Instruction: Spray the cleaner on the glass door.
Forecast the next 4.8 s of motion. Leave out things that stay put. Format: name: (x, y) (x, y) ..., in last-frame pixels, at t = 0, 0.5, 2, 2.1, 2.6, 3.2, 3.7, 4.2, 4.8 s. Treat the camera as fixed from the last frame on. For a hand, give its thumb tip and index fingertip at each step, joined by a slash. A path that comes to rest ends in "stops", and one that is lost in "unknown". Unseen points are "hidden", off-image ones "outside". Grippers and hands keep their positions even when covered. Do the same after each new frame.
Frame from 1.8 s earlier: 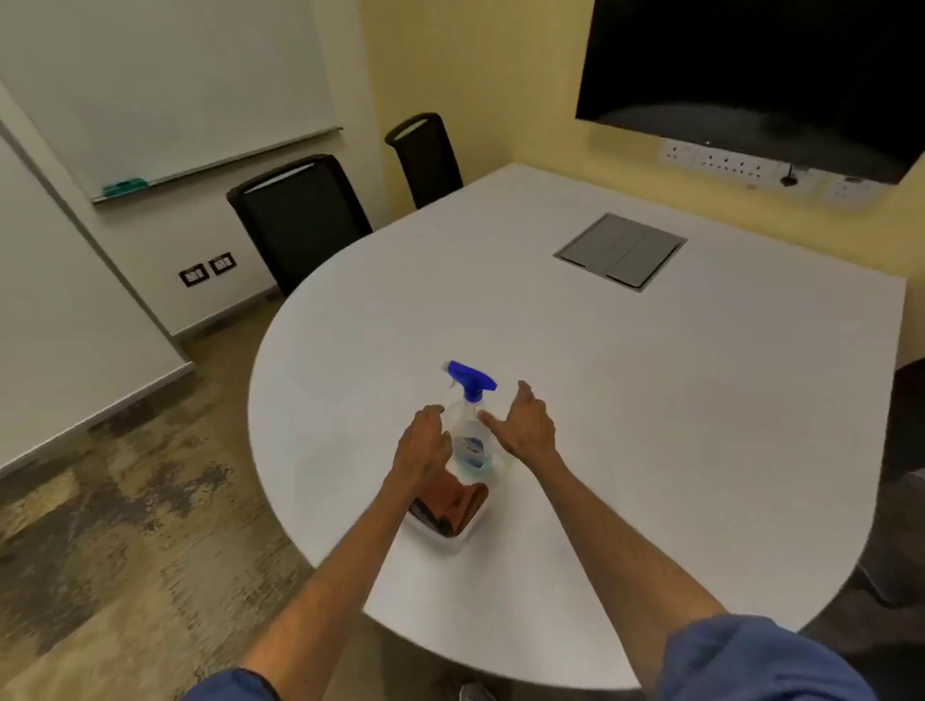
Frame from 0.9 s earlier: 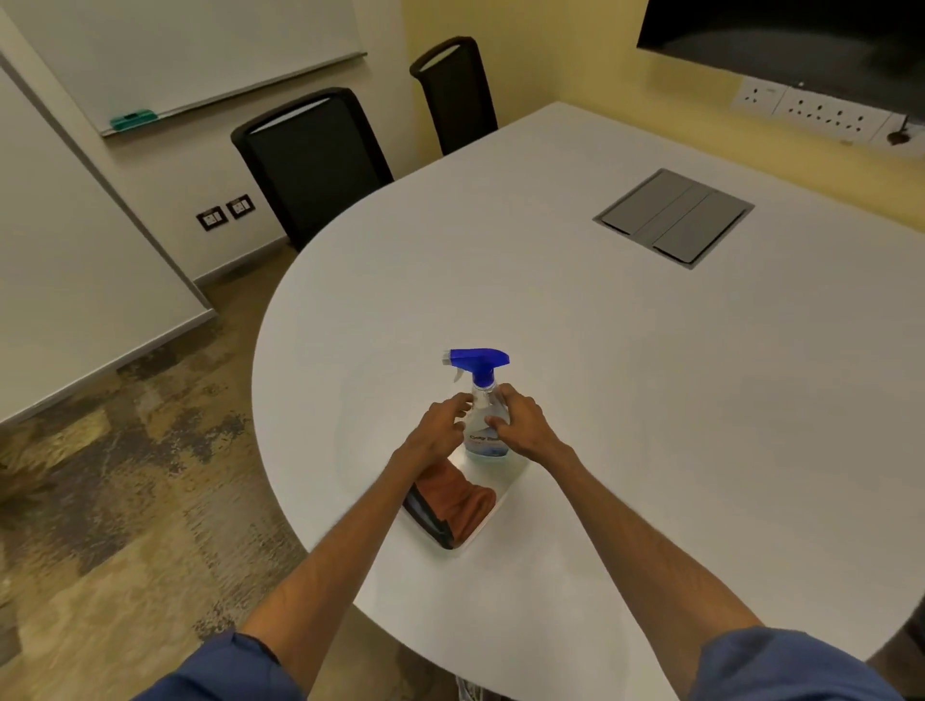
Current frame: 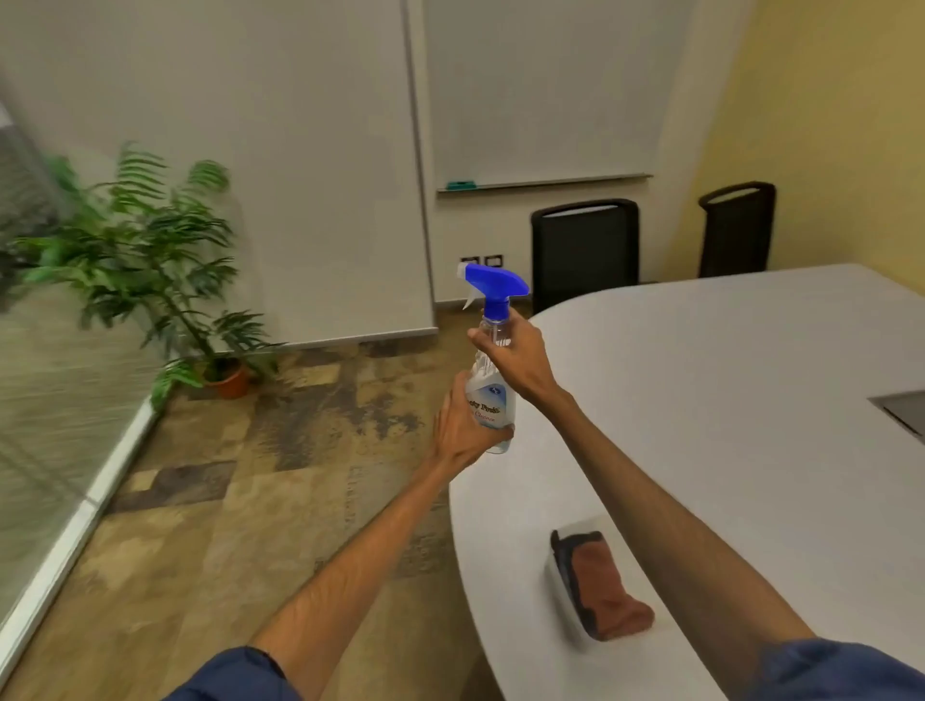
spray bottle with blue nozzle: (493, 364) (203, 420) hidden hidden hidden hidden hidden hidden hidden
left hand: (515, 423)/(477, 378) (262, 482)/(202, 439) unknown
right hand: (468, 333)/(480, 327) (126, 393)/(163, 386) unknown

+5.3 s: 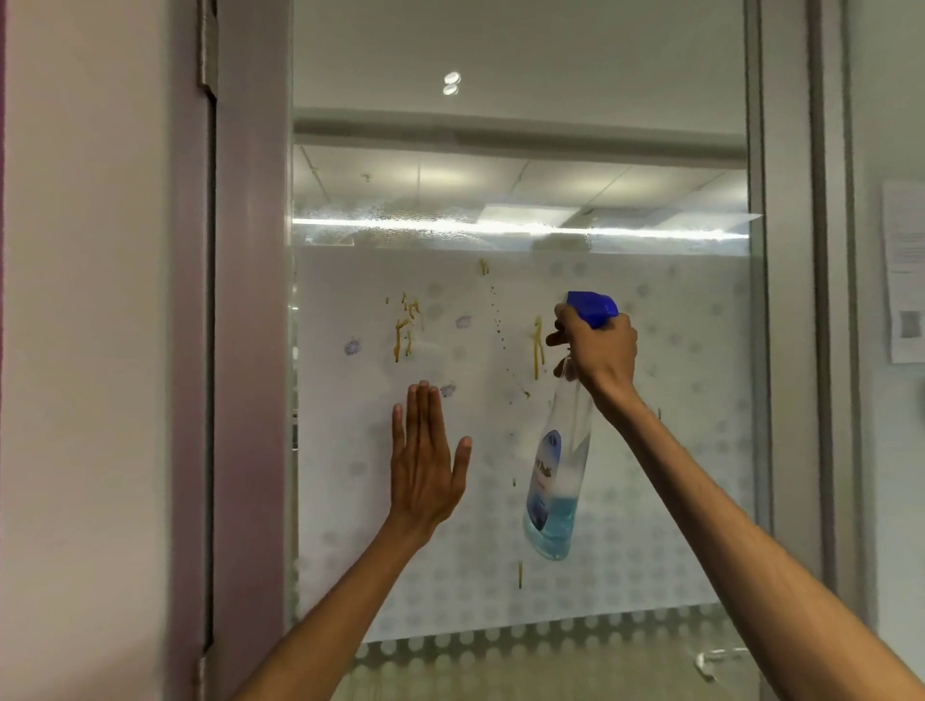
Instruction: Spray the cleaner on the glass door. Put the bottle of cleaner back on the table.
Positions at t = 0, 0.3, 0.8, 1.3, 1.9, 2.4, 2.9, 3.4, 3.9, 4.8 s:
spray bottle with blue nozzle: (568, 431) (644, 421) (687, 416) (692, 402) (755, 461) outside outside hidden hidden hidden
left hand: (463, 436)/(428, 392) (547, 426)/(511, 380) (631, 446)/(605, 410) (621, 449)/(600, 412) (658, 464)/(640, 425) outside/(892, 585) outside unknown
right hand: (563, 308)/(562, 327) (634, 299)/(634, 317) (681, 305)/(685, 319) (699, 296)/(701, 313) (737, 356)/(739, 368) (884, 486)/(875, 506) outside unknown

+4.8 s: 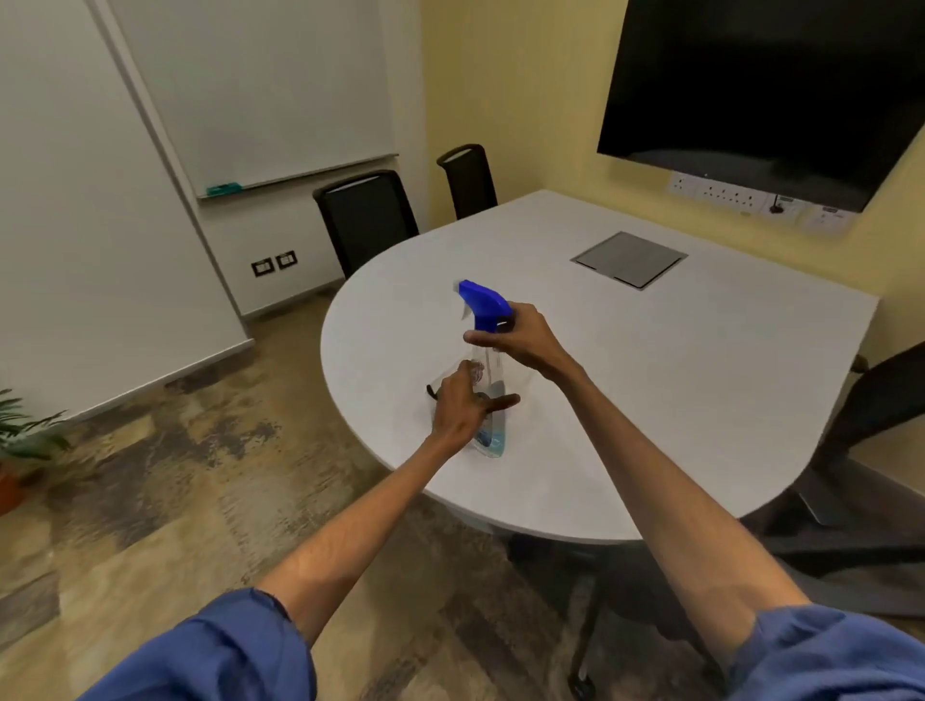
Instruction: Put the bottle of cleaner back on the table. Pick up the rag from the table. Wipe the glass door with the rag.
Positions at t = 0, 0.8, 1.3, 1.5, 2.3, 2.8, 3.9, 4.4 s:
spray bottle with blue nozzle: (487, 373) (505, 321) (509, 332) (509, 331) (507, 331) (507, 331) hidden hidden
orange rag with black trim: (437, 393) (437, 393) (437, 393) (437, 393) (469, 397) (450, 362) outside hidden
left hand: (522, 392)/(481, 371) (512, 349)/(497, 335) (515, 360)/(501, 347) (509, 369)/(489, 346) (463, 383)/(455, 378) (422, 357)/(423, 358) outside unknown
right hand: (469, 333)/(483, 323) (497, 322)/(501, 311) (503, 335)/(511, 324) (503, 347)/(520, 329) (477, 392)/(485, 390) (469, 348)/(474, 346) (94, 661)/(65, 591) unknown

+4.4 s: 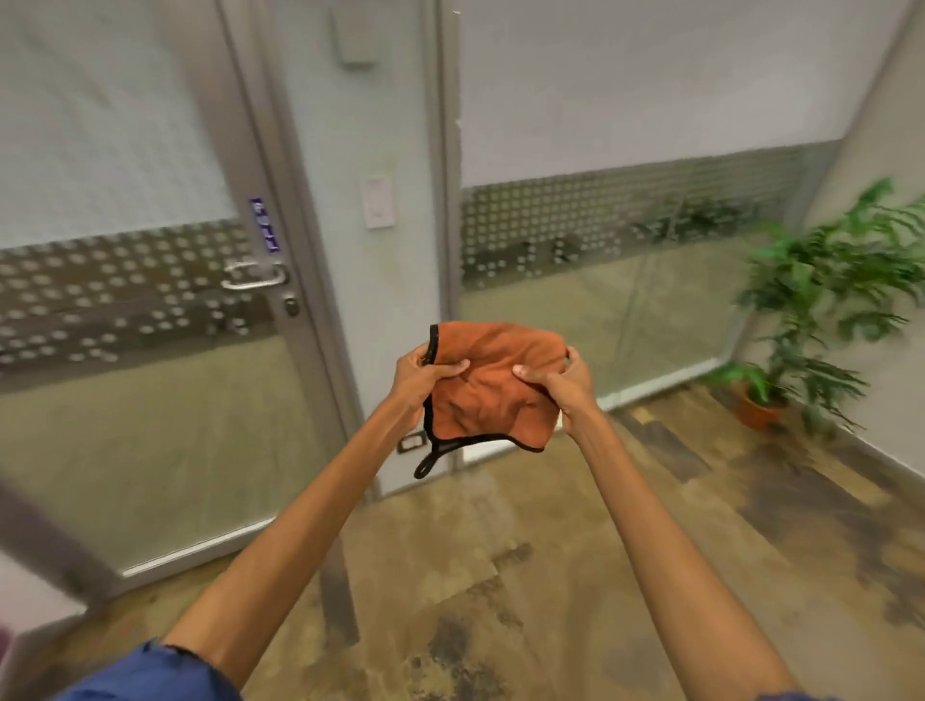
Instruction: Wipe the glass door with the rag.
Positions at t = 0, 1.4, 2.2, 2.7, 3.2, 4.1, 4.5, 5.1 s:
orange rag with black trim: (493, 386) outside outside outside outside outside outside outside
left hand: (471, 370)/(461, 352) outside outside outside outside outside outside outside
right hand: (511, 375)/(540, 354) outside/(28, 194) outside outside outside outside outside outside

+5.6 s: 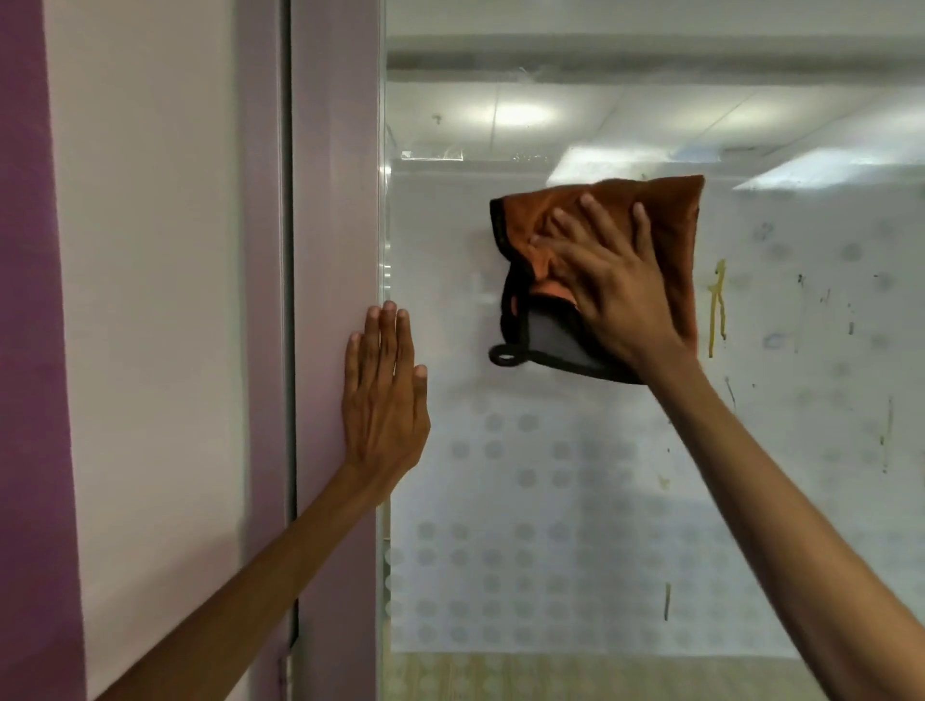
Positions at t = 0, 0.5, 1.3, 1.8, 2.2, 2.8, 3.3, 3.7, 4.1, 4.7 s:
orange rag with black trim: (603, 278) (648, 316) (741, 250) (743, 352) (711, 535) (652, 680) (748, 577) (811, 560) (842, 526) (918, 482)
left hand: (410, 364)/(392, 313) (490, 342)/(473, 288) (504, 338)/(488, 284) (535, 424)/(521, 372) (533, 498)/(522, 448) (527, 558)/(514, 505) (537, 542)/(522, 490) (562, 532)/(546, 477) (621, 521)/(611, 467) (734, 490)/(728, 436)
right hand: (555, 258)/(542, 229) (590, 313)/(590, 271) (705, 224)/(694, 188) (697, 336)/(696, 300) (668, 519)/(655, 475) (626, 681)/(595, 641) (707, 567)/(690, 521) (759, 541)/(756, 488) (796, 522)/(777, 469) (868, 465)/(861, 414)

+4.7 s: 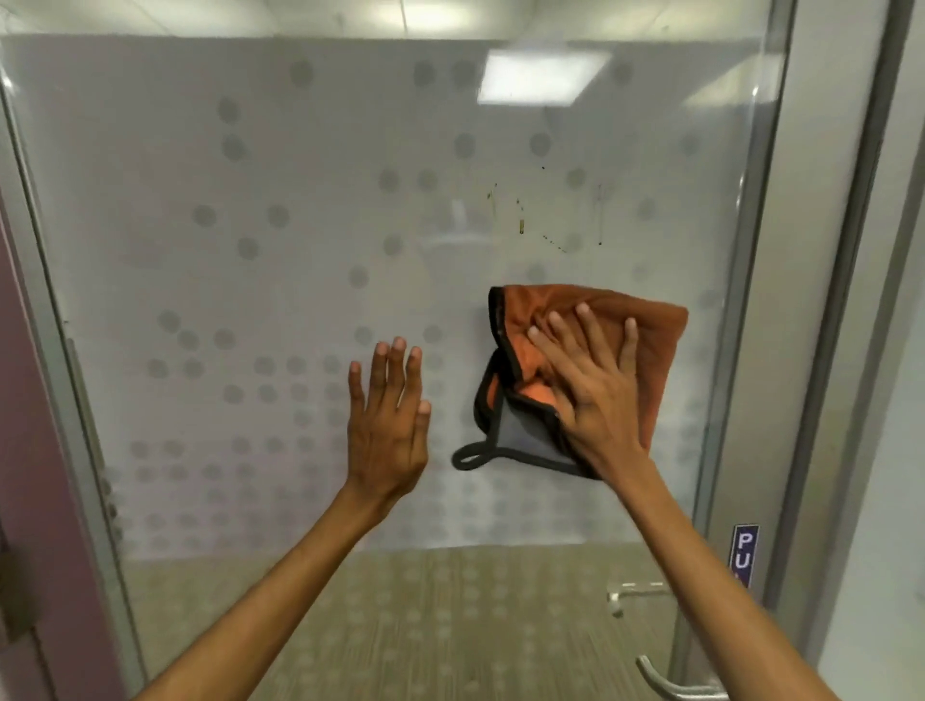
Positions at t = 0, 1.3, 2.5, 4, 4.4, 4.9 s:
orange rag with black trim: (578, 379) (573, 257) (573, 82) (156, 47) (263, 55) (411, 56)
left hand: (415, 395)/(404, 342) (404, 307)/(383, 252) (305, 255)/(266, 201) (219, 285)/(188, 234) (281, 263)/(249, 213) (309, 251)/(278, 197)
right hand: (542, 366)/(538, 316) (514, 251)/(513, 208) (532, 47)/(522, 15) (90, 44)/outside (206, 44)/outside (368, 39)/outside

